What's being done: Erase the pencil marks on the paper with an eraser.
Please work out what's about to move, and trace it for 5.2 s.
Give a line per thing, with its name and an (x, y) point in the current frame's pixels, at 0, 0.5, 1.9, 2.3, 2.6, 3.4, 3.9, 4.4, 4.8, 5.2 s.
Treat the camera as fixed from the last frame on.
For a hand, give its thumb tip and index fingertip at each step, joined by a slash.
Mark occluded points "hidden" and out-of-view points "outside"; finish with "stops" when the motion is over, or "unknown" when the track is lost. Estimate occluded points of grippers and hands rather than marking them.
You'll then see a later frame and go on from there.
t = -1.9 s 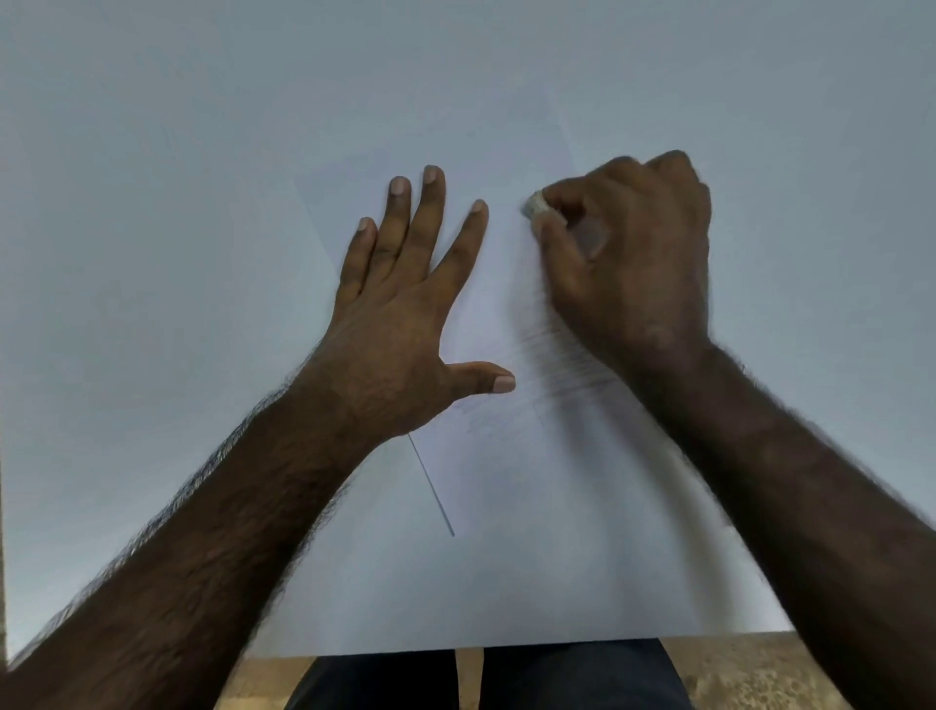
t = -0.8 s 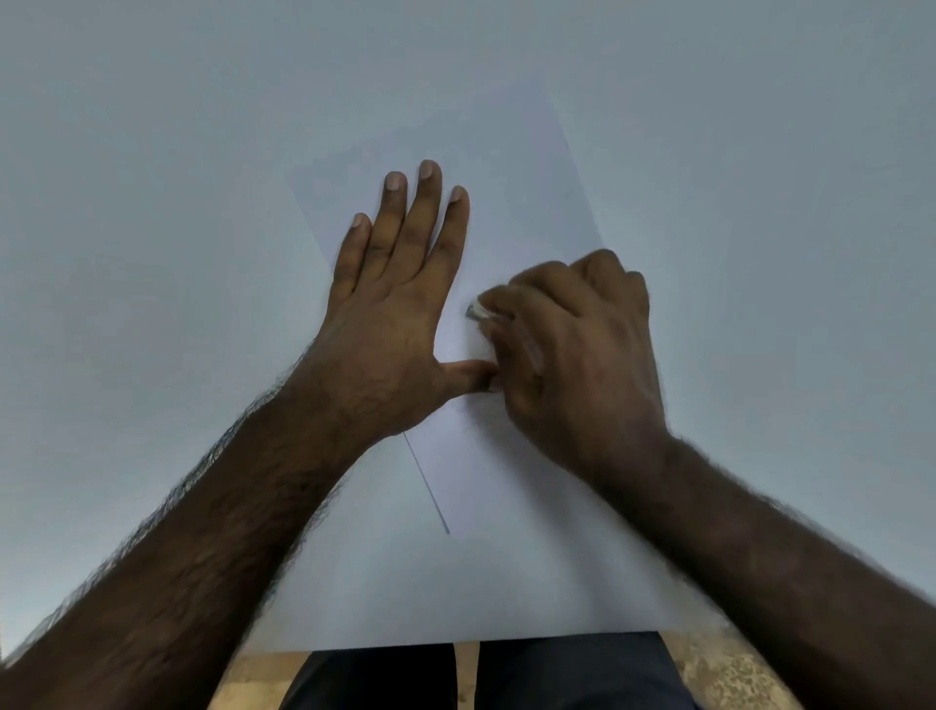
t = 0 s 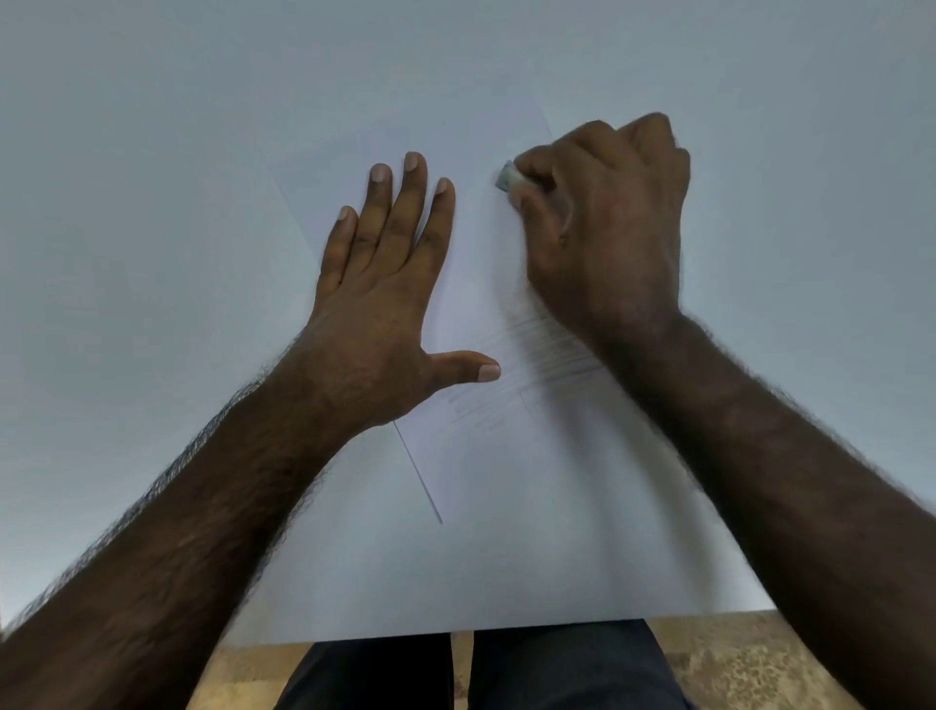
small white eraser: (509, 177) (524, 197) (415, 358) (407, 372) (430, 307) (428, 263) (440, 267) (445, 323) (476, 273) (515, 265)
left hand: (510, 354)/(437, 173) (508, 358)/(438, 170) (464, 405)/(373, 235) (463, 403)/(366, 234) (464, 410)/(365, 233) stops
right hand: (533, 172)/(529, 178) (544, 194)/(545, 201) (444, 360)/(438, 351) (436, 373)/(430, 366) (454, 306)/(448, 310) (445, 263)/(447, 261) (463, 268)/(459, 269) (474, 328)/(462, 321) (501, 277)/(496, 276) (535, 261)/(534, 269)

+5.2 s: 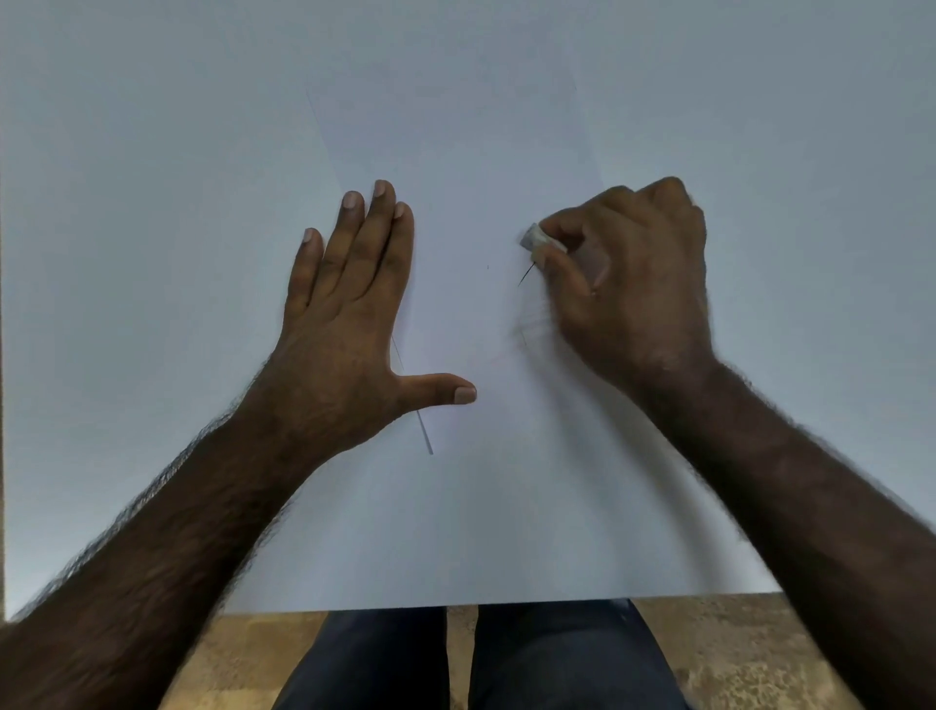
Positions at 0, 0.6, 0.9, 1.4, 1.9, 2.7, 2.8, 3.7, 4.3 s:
small white eraser: (534, 237) (465, 382) (533, 268) (505, 300) (495, 282) (466, 253) (476, 256) (543, 276) (518, 321)
left hand: (484, 378)/(397, 199) (502, 398)/(434, 228) (496, 404)/(432, 227) (496, 402)/(430, 227) (496, 401)/(434, 229) (498, 401)/(434, 231) (498, 400)/(434, 231) (540, 403)/(480, 211) (540, 402)/(472, 212)
right hand: (554, 232)/(552, 242) (491, 390)/(483, 376) (555, 269)/(546, 272) (529, 311)/(522, 303) (518, 290)/(507, 285) (486, 248)/(490, 243) (500, 250)/(500, 248) (566, 277)/(561, 274) (544, 327)/(537, 317)

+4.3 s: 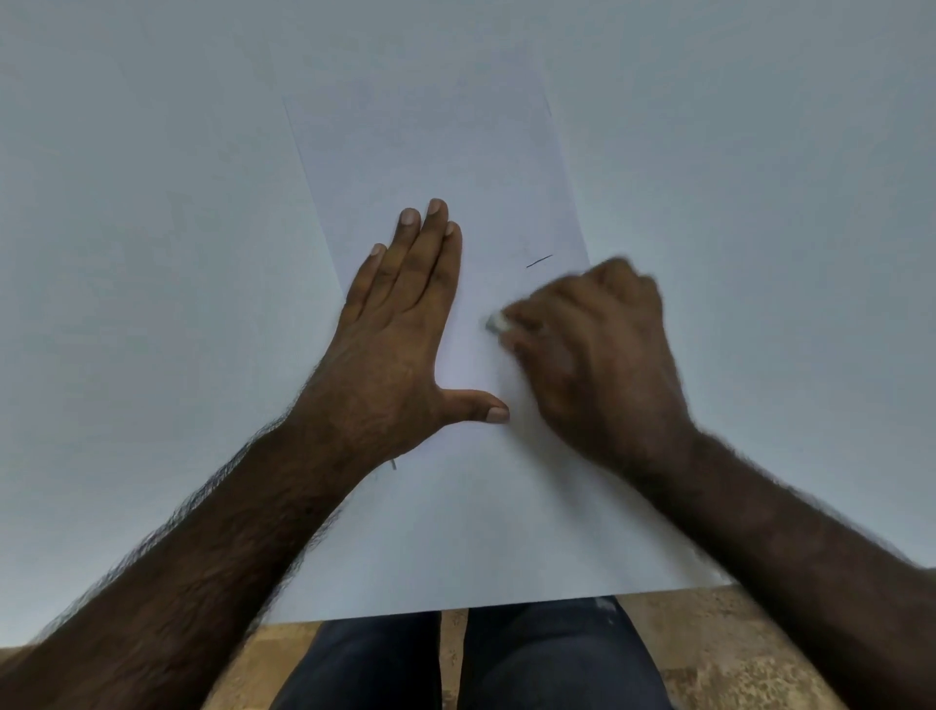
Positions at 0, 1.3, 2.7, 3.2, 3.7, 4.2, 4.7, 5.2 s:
small white eraser: (497, 322) (458, 230) (476, 288) (508, 397) (509, 385) (517, 311) (524, 303) (481, 376)
white sheet of paper: (465, 249) (465, 249) (465, 249) (465, 249) (485, 253) (443, 262) stops
left hand: (520, 401)/(446, 217) (515, 391)/(419, 208) (516, 399)/(424, 218) (526, 396)/(429, 214) (539, 395)/(477, 229) (509, 389)/(437, 246) (512, 399)/(444, 248) (516, 399)/(441, 245)
right hand: (523, 326)/(516, 317) (477, 211)/(478, 210) (505, 274)/(498, 275) (529, 394)/(519, 381) (537, 390)/(529, 374) (545, 308)/(539, 307) (549, 302)/(540, 301) (515, 376)/(502, 364)

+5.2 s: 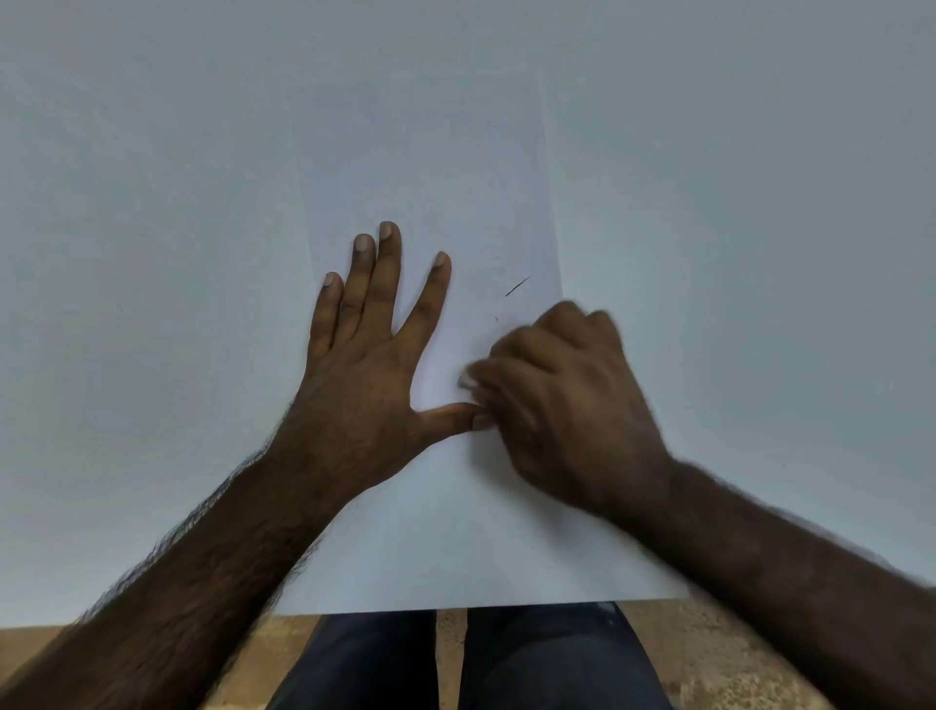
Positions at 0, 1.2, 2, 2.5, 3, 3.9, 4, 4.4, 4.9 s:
small white eraser: (468, 379) (473, 297) (478, 232) (471, 222) (489, 231) (474, 175) (485, 190) (515, 330) (502, 295)
left hand: (500, 402)/(433, 249) (499, 404)/(420, 245) (499, 403)/(422, 250) (498, 405)/(422, 250) (497, 405)/(404, 248) (490, 367)/(404, 233) (490, 365)/(402, 235) (517, 379)/(457, 260) (518, 384)/(453, 256)
right hand: (501, 381)/(489, 368) (497, 305)/(494, 293) (500, 229)/(498, 227) (492, 215)/(493, 215) (516, 228)/(514, 228) (492, 173)/(491, 172) (498, 187)/(498, 187) (540, 337)/(531, 322) (527, 292)/(525, 284)

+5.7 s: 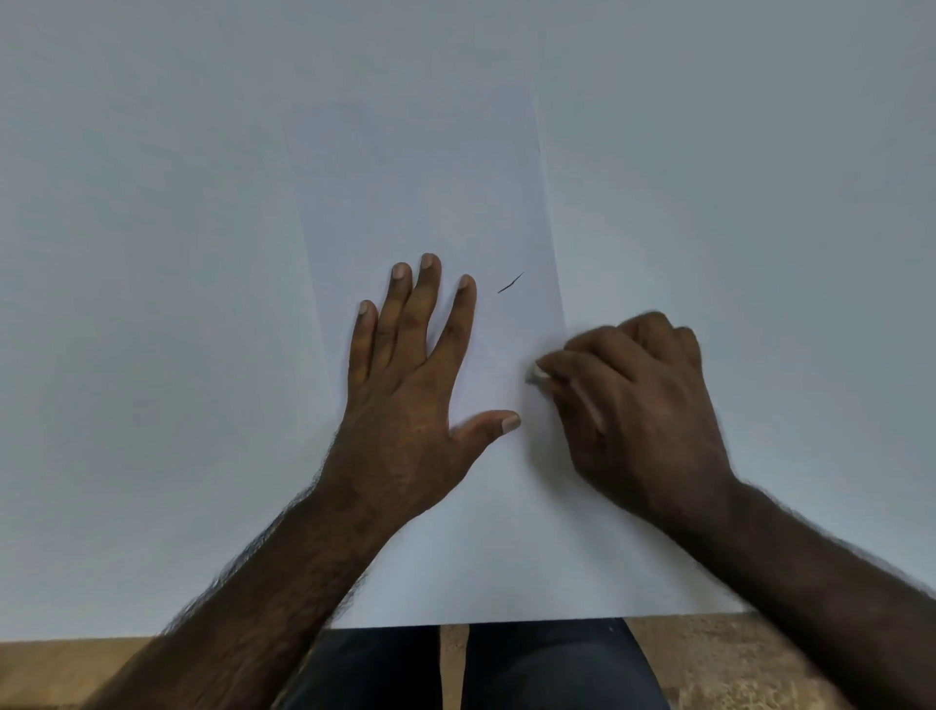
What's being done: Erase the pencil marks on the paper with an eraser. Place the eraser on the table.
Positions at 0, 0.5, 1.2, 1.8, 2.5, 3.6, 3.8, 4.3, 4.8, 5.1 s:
small white eraser: (538, 373) (547, 343) (500, 383) (492, 335) (480, 285) (446, 253) (505, 191) (460, 221) (504, 226) (489, 248)
white sheet of paper: (434, 272) (434, 272) (427, 260) (426, 255) (426, 255) (421, 278) (427, 293) stops
left hand: (519, 405)/(459, 277) (525, 387)/(463, 275) (533, 391)/(450, 255) (534, 395)/(452, 258) (490, 349)/(393, 218) (487, 344)/(378, 221) (487, 351)/(380, 216) (449, 319)/(373, 213) (411, 229)/(430, 200) (481, 239)/(498, 232)
right hand: (565, 372)/(560, 366) (572, 344)/(565, 337) (534, 380)/(517, 366) (524, 328)/(517, 322) (505, 284)/(500, 273) (473, 262)/(470, 257) (528, 195)/(528, 194) (472, 222)/(470, 225) (517, 231)/(507, 217) (508, 246)/(498, 238)

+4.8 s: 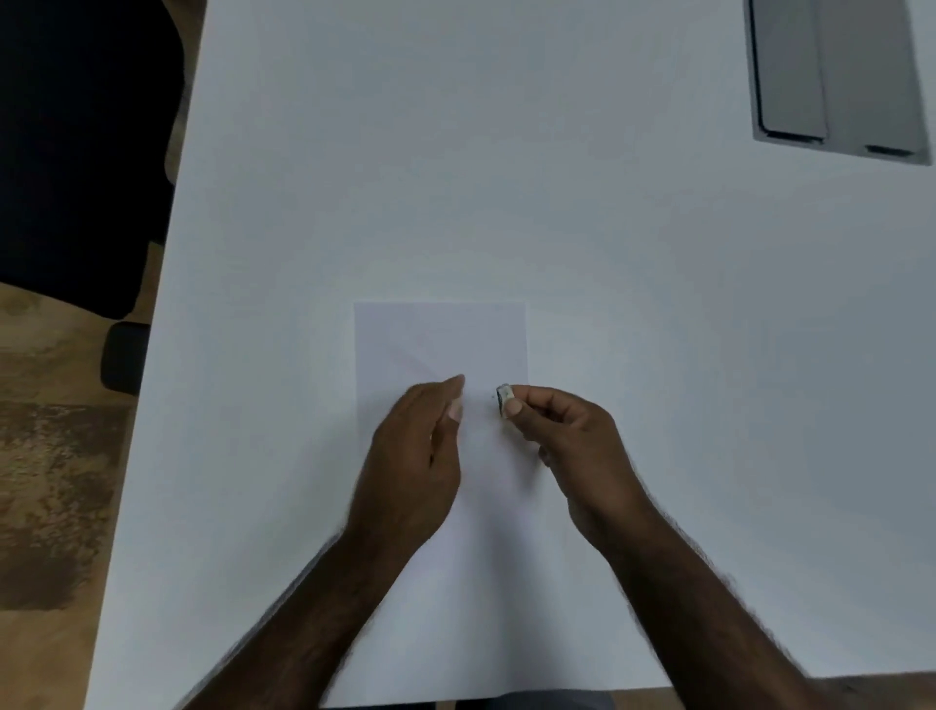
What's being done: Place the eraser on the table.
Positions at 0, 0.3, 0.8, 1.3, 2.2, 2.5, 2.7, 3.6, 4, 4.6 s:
small white eraser: (506, 398) (498, 419) (485, 458) (515, 458) (486, 491) (490, 493) (487, 494) (492, 452) (407, 416) (288, 349)
white sheet of paper: (450, 425) (450, 425) (450, 425) (450, 425) (450, 425) (450, 425) (450, 425) (450, 425) (450, 425) (445, 466)
left hand: (448, 404)/(457, 379) (493, 414)/(503, 405) (482, 449)/(479, 457) (448, 462)/(442, 443) (474, 486)/(487, 486) (477, 477)/(485, 492) (471, 475)/(476, 488) (444, 457)/(437, 446) (390, 410)/(402, 401) (302, 342)/(292, 342)
right hand: (515, 403)/(507, 391) (510, 420)/(504, 413) (495, 462)/(487, 460) (525, 461)/(521, 455) (492, 492)/(490, 485) (493, 486)/(490, 484) (491, 488)/(503, 471) (507, 453)/(504, 441) (482, 450)/(482, 414) (488, 489)/(493, 440)

